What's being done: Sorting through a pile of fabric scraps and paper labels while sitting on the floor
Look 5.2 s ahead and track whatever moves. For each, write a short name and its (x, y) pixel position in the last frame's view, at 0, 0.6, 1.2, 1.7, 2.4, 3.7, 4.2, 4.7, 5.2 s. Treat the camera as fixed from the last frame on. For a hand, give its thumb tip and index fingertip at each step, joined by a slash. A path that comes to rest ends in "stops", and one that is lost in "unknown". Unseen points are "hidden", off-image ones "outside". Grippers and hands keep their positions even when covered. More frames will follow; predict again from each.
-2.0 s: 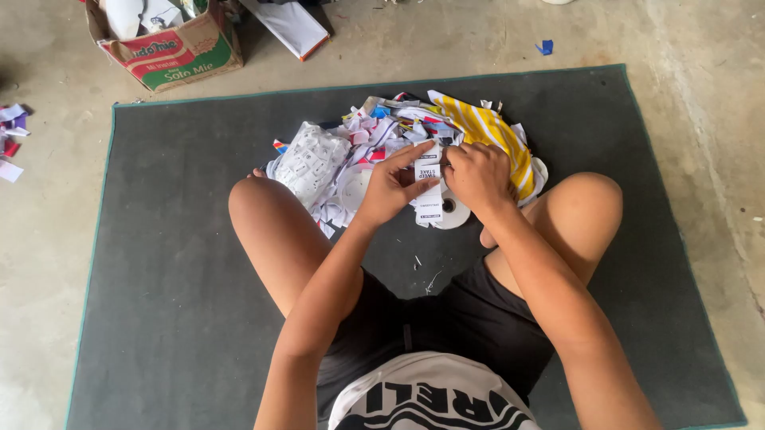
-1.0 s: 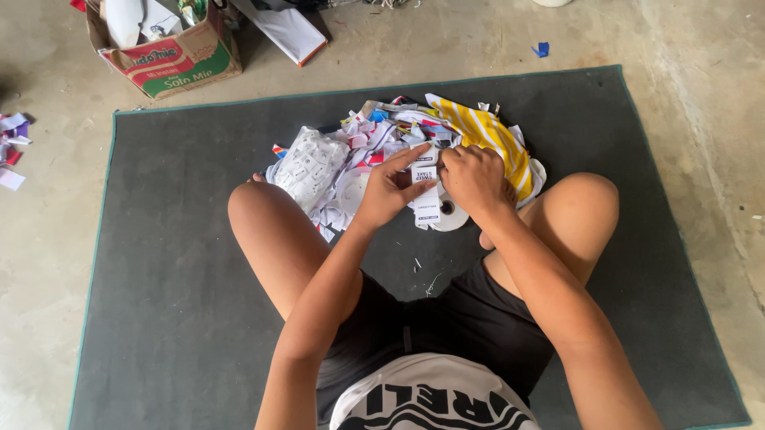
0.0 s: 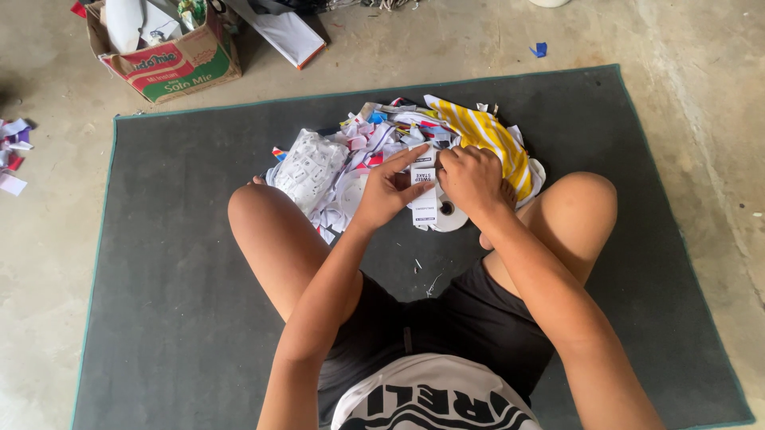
small thread snips: (439, 166) (449, 156) (462, 147) (500, 119) (501, 122) (459, 148) (469, 149) (471, 153) (463, 142)
white printed label ribbon: (423, 158) (418, 157) (421, 163) (448, 145) (455, 134) (417, 181) (427, 189) (433, 188) (427, 194)
stack of cut white labels: (423, 197) (420, 196) (419, 203) (422, 228) hidden hidden hidden hidden hidden
left hand: (428, 186)/(425, 148) (423, 184)/(418, 145) (424, 189)/(423, 155) (434, 216)/(444, 187) (371, 177)/(370, 171) (420, 188)/(397, 136) (430, 190)/(431, 158) (434, 197)/(436, 167) (431, 193)/(433, 163)
right hand: (445, 170)/(449, 167) (449, 148)/(458, 156) (447, 148)/(426, 142) (485, 111)/(463, 105) (480, 117)/(468, 113) (440, 156)/(423, 151) (452, 153)/(435, 146) (452, 150)/(436, 145) (444, 150)/(443, 141)

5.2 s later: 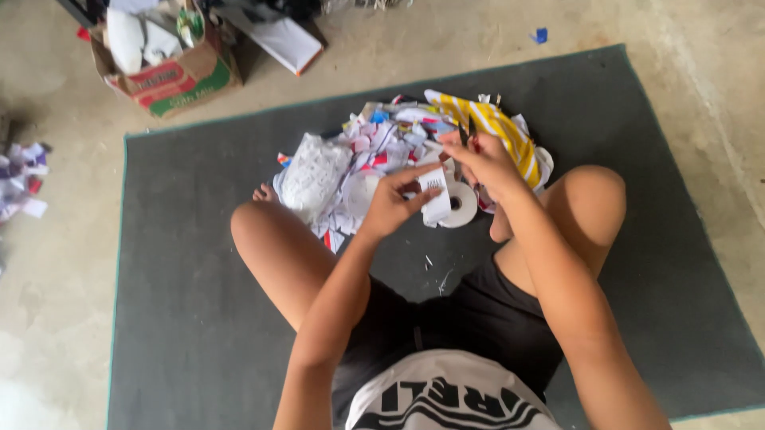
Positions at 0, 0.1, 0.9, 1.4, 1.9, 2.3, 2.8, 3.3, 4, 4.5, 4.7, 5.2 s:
small thread snips: (467, 137) (468, 137) (462, 168) (468, 157) (457, 161) (453, 165) stops
left hand: (437, 192)/(438, 162) (431, 191)/(428, 157) (428, 182)/(425, 145) (427, 190)/(422, 153) (432, 191)/(426, 152) (437, 196)/(434, 155) (441, 197)/(441, 159) stops
right hand: (448, 147)/(446, 138) (448, 143)/(452, 149) (455, 174)/(471, 174) (457, 160)/(478, 164) (460, 162)/(472, 167) (451, 163)/(465, 167) (454, 171)/(461, 174) stops

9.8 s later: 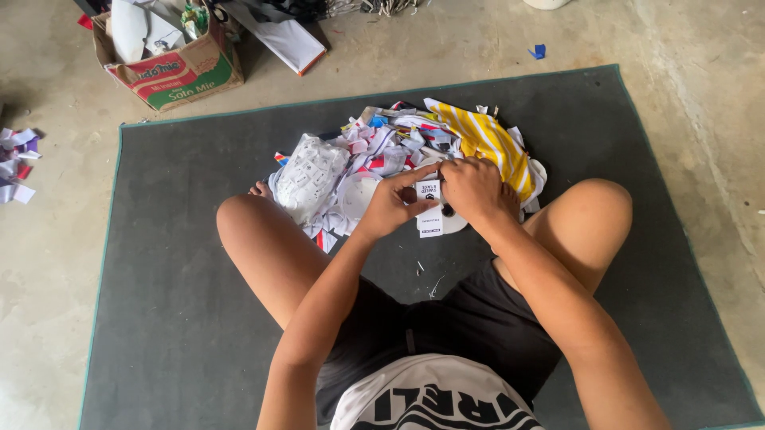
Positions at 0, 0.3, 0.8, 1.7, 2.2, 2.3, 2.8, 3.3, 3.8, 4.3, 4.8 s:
small thread snips: (440, 174) (439, 174) (439, 174) (464, 157) (470, 134) (478, 123) (497, 106) (494, 109) (483, 135) (472, 161) (475, 148)
white printed label ribbon: (429, 205) (428, 205) (428, 206) (421, 173) (432, 164) (433, 160) (439, 140) (447, 142) (447, 158) (432, 191) (434, 196)
stack of cut white labels: hidden hidden hidden (423, 207) (424, 226) (422, 227) (368, 204) hidden hidden hidden hidden
left hand: (435, 205)/(435, 166) (433, 204)/(433, 167) (432, 204)/(433, 167) (423, 198)/(421, 159) (434, 220)/(443, 189) (428, 221)/(437, 191) (372, 190)/(357, 175) (355, 213)/(347, 213) (365, 194)/(356, 194) (434, 192)/(411, 145) (435, 197)/(429, 155)
right hand: (452, 175)/(450, 176) (453, 175)/(450, 175) (451, 174)/(449, 175) (442, 159)/(423, 147) (441, 128)/(418, 133) (447, 114)/(425, 121) (465, 99)/(448, 103) (460, 103)/(446, 114) (462, 115)/(449, 123) (441, 170)/(429, 162) (448, 161)/(438, 157)

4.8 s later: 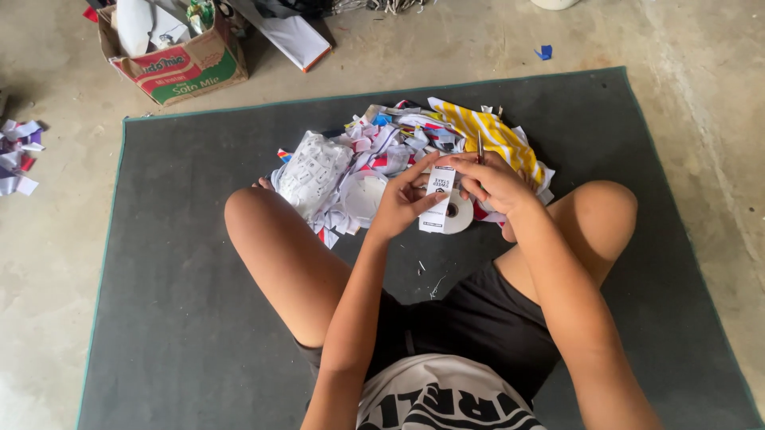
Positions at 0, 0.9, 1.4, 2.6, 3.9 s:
small thread snips: (480, 149) (486, 154) (480, 157) (451, 172) (448, 175)
white printed label ribbon: (438, 197) (425, 198) (435, 177) (429, 191) (431, 196)
left hand: (439, 198)/(434, 155) (430, 198)/(430, 166) (442, 181)/(449, 149) (436, 190)/(439, 160) (438, 192)/(439, 160)
right hand: (453, 162)/(442, 158) (466, 167)/(465, 170) (458, 170)/(485, 180) (455, 174)/(463, 173) (457, 176)/(463, 174)

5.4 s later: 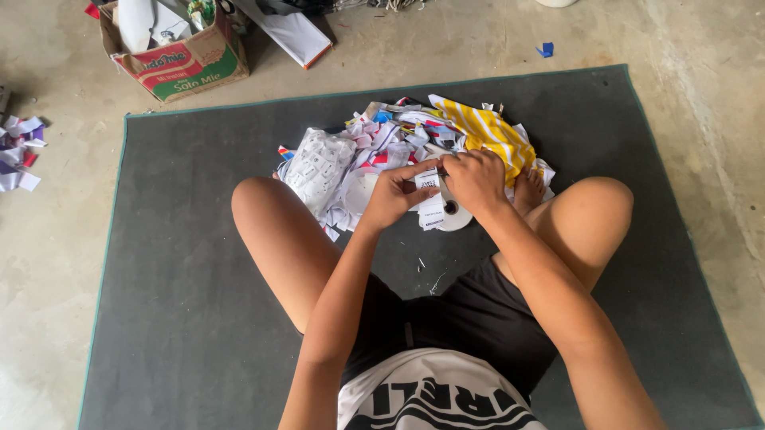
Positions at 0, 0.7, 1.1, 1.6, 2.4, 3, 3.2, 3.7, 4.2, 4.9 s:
small thread snips: (441, 171) (440, 171) (439, 171) (437, 170) (437, 172) (438, 173) (438, 173) (437, 172) (437, 170) (453, 156)
right hand: (453, 169)/(452, 169) (451, 169)/(451, 170) (449, 169)/(451, 172) (448, 166)/(450, 172) (447, 165)/(448, 172) (448, 166)/(450, 175) (448, 165)/(450, 175) (448, 166)/(449, 174) (446, 168)/(449, 169) (426, 168)/(426, 168)

